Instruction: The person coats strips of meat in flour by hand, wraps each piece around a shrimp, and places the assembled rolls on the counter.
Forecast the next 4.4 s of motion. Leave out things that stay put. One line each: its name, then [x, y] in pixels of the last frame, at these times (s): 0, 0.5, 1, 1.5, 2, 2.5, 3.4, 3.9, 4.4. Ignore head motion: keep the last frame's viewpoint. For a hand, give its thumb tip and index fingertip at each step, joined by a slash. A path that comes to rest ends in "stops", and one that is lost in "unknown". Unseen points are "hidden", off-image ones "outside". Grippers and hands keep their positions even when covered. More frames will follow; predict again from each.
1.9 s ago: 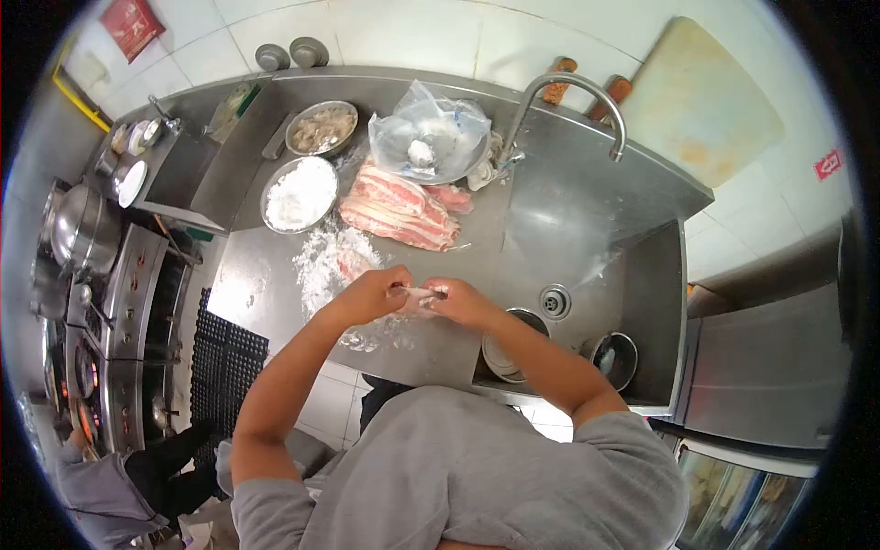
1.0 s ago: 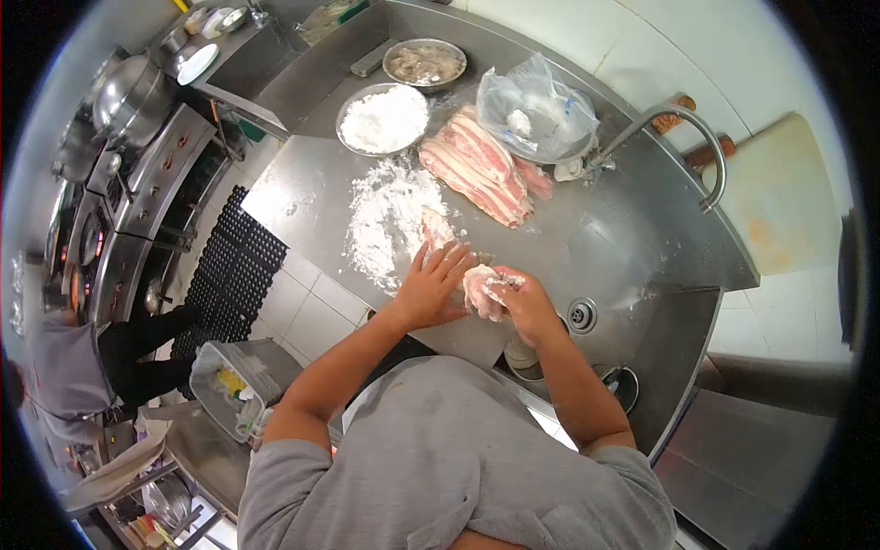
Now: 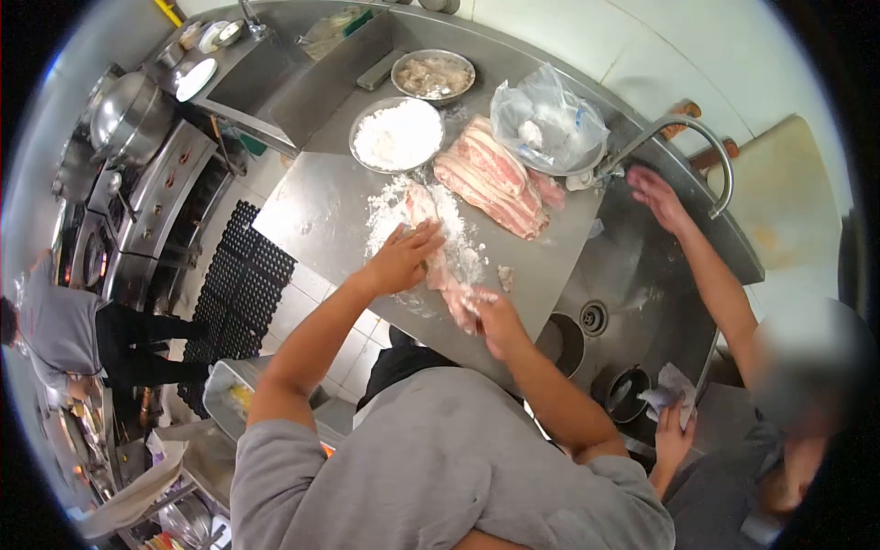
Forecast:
long knife with wooden handle: [678, 120] [678, 120] [678, 120] [678, 120] [678, 120] [678, 120] [674, 122] [694, 74] outside
thin pink pork slice: [451, 289] [450, 316] [466, 322] [449, 274] [428, 207] [376, 229] [296, 268] [323, 246] [318, 235]
left hand: [419, 261]/[440, 236] [422, 231]/[423, 204] [445, 277]/[461, 258] [433, 246]/[433, 244] [425, 229]/[424, 218] [366, 232]/[363, 221] [270, 277]/[266, 276] [307, 250]/[301, 246] [315, 235]/[311, 233]
right hand: [464, 296]/[457, 296] [464, 332]/[462, 328] [472, 316]/[467, 312] [464, 296]/[466, 287] [493, 259]/[495, 242] [554, 128]/[552, 101] [676, 105]/[682, 115] [710, 11]/[721, 31] unknown

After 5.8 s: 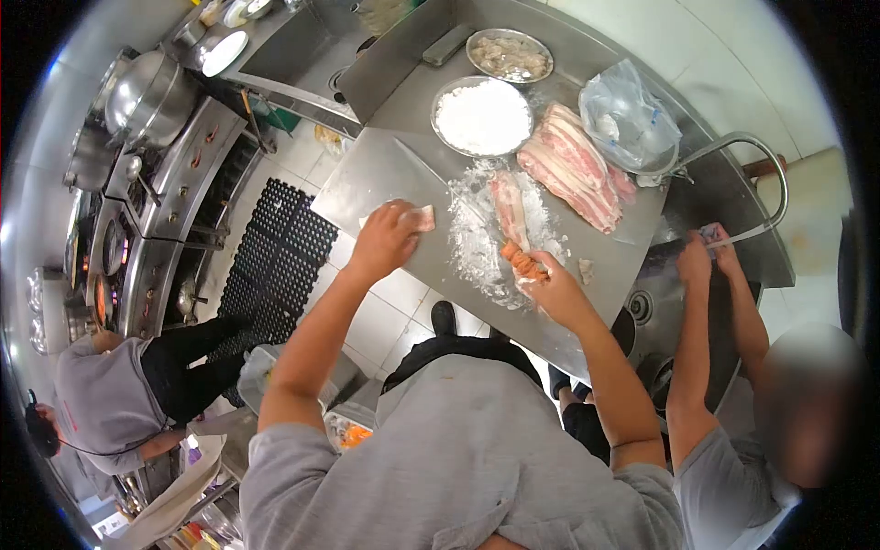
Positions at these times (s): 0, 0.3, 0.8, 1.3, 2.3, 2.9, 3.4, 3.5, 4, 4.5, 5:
long knife with wooden handle: [467, 209] [485, 170] [457, 257] [448, 250] [436, 181] stops
thin pink pork slice: [418, 217] [429, 197] [424, 199] [416, 207] stops
left hand: [413, 238]/[420, 219] [429, 211]/[426, 191] [408, 225]/[407, 212] [392, 208]/[390, 201] [463, 219]/[468, 215] [516, 241]/[516, 233] [502, 225]/[505, 216] [481, 218]/[485, 207] [351, 328]/[350, 323] [448, 296]/[449, 285] [490, 275]/[493, 261]
right hand: [522, 286]/[530, 260] [529, 294]/[527, 264] [506, 328]/[511, 305] [489, 319]/[494, 303] [476, 247]/[476, 238] [529, 267]/[535, 254] [544, 269]/[547, 249] [557, 233]/[558, 215] [505, 121]/[501, 116] [545, 217]/[535, 202] [572, 260]/[574, 238]

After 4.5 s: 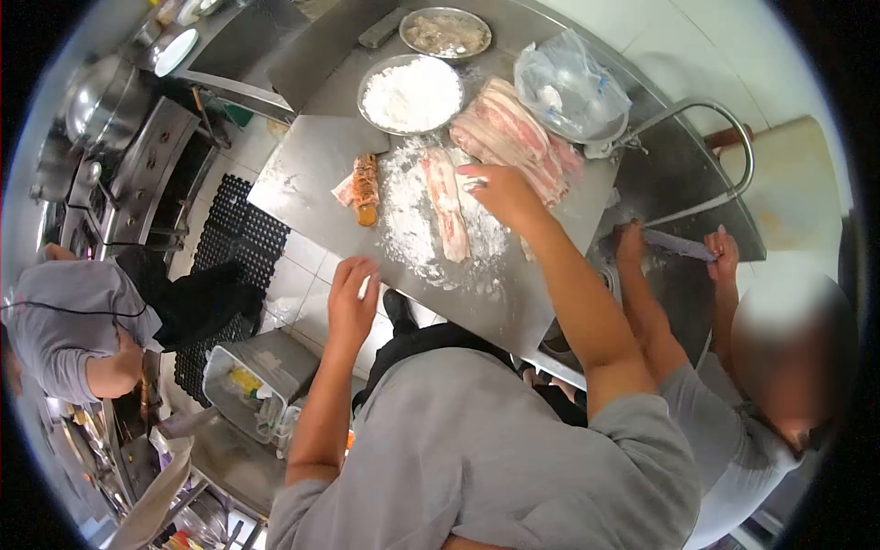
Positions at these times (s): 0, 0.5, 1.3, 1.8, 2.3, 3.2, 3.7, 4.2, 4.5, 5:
floured pork belly strip: [445, 203] [445, 203] [445, 199] [446, 194] [443, 187] [444, 183] [442, 173] [442, 168] [445, 165] [446, 160]
small peeled shrimp: [528, 249] [511, 233] [460, 250] hidden hidden hidden hidden hidden hidden hidden
left hand: [375, 278]/[374, 267] [418, 254]/[419, 240] [447, 236]/[453, 225] [445, 231]/[453, 218] [449, 237]/[454, 212] [445, 223]/[445, 200] [443, 214]/[452, 189] [442, 200]/[443, 175] [439, 201]/[445, 169] [438, 175]/[441, 152]
right hand: [473, 190]/[463, 176] [507, 235]/[509, 211] [469, 272]/[461, 252] [465, 234]/[466, 220] [465, 202]/[460, 189] [461, 231]/[449, 208] [463, 202]/[449, 183] [458, 208]/[450, 182] [456, 189]/[444, 167] [460, 178]/[446, 153]

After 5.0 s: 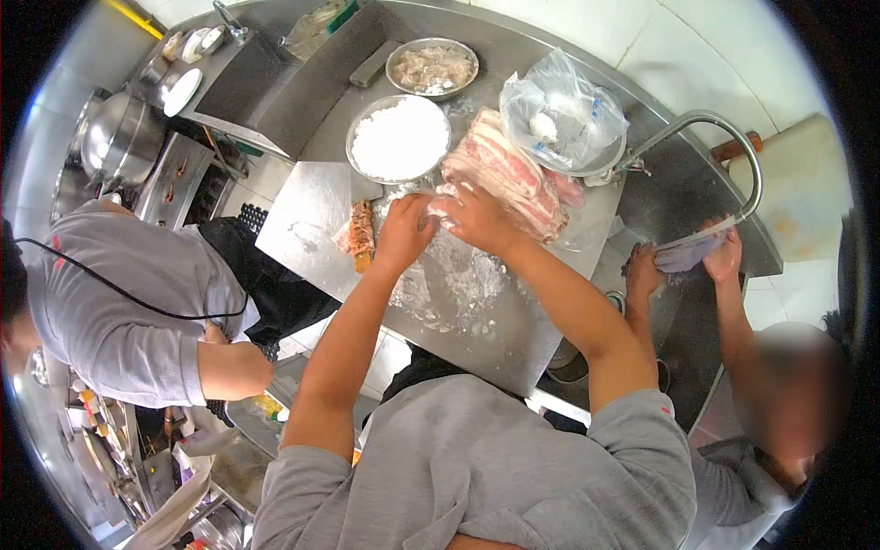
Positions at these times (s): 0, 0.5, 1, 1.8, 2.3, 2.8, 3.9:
floured pork belly strip: [439, 202] [431, 192] [419, 189] [442, 239] [439, 248] [441, 256] [436, 262]
left hand: [429, 220]/[430, 197] [424, 218]/[425, 190] [417, 199]/[408, 187] [425, 223]/[438, 214] [410, 224]/[443, 220] [429, 250]/[435, 238] [408, 242]/[434, 241]
right hand: [451, 222]/[433, 200] [436, 202]/[425, 182] [436, 206]/[424, 181] [451, 256]/[446, 223] [450, 265]/[445, 238] [462, 255]/[462, 226] [545, 271]/[525, 256]

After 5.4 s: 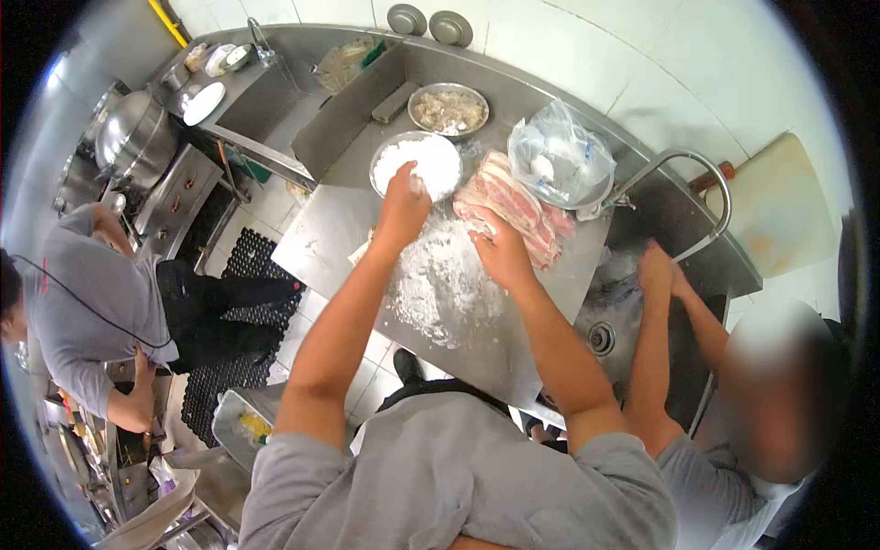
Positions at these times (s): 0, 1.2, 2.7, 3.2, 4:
clear plastic bag: [560, 155] [560, 155] [560, 155] [546, 142] [550, 135]
left hand: [428, 196]/[414, 166] [357, 259]/[347, 245] [487, 125]/[475, 98] [524, 115]/[510, 117] [543, 182]/[546, 167]
right hand: [470, 236]/[471, 211] [405, 170]/[404, 153] [396, 168]/[401, 150] [388, 179]/[396, 151] [399, 174]/[413, 153]

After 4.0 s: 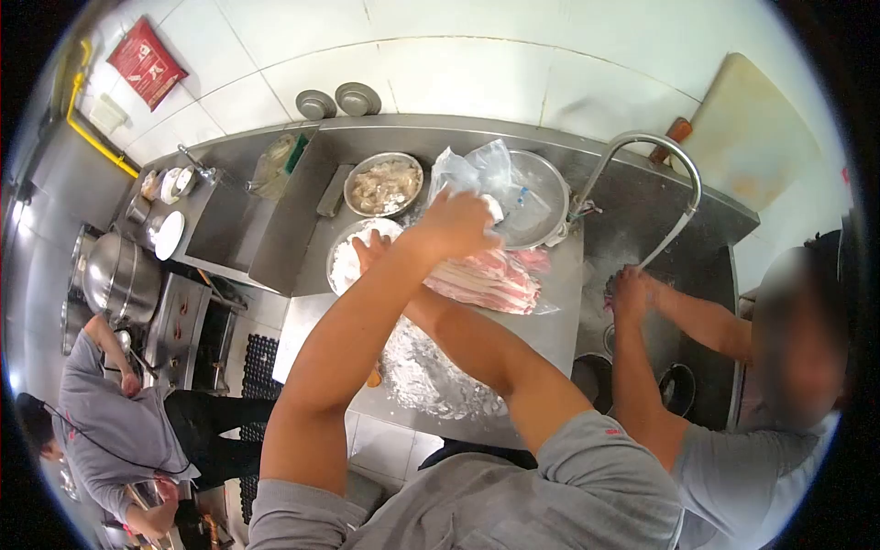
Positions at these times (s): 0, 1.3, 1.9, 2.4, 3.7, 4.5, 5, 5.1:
floured pork belly strip: hidden hidden hidden hidden [370, 249] [496, 185] hidden hidden
clear plastic bag: [481, 183] [517, 194] [501, 198] [506, 196] [475, 206] stops
left hand: [488, 239]/[488, 220] [510, 163]/[501, 154] [440, 185]/[408, 153] [478, 201]/[463, 167] [298, 417]/[295, 409] [337, 465]/[332, 457] [364, 408]/[360, 399] [363, 401]/[361, 392]
right hand: [353, 274]/[360, 248] [362, 266]/[362, 240] [361, 276]/[359, 246] [364, 277]/[365, 245] [378, 268]/[368, 247] [495, 189]/[490, 176] [480, 298]/[477, 283] [475, 294]/[473, 277]

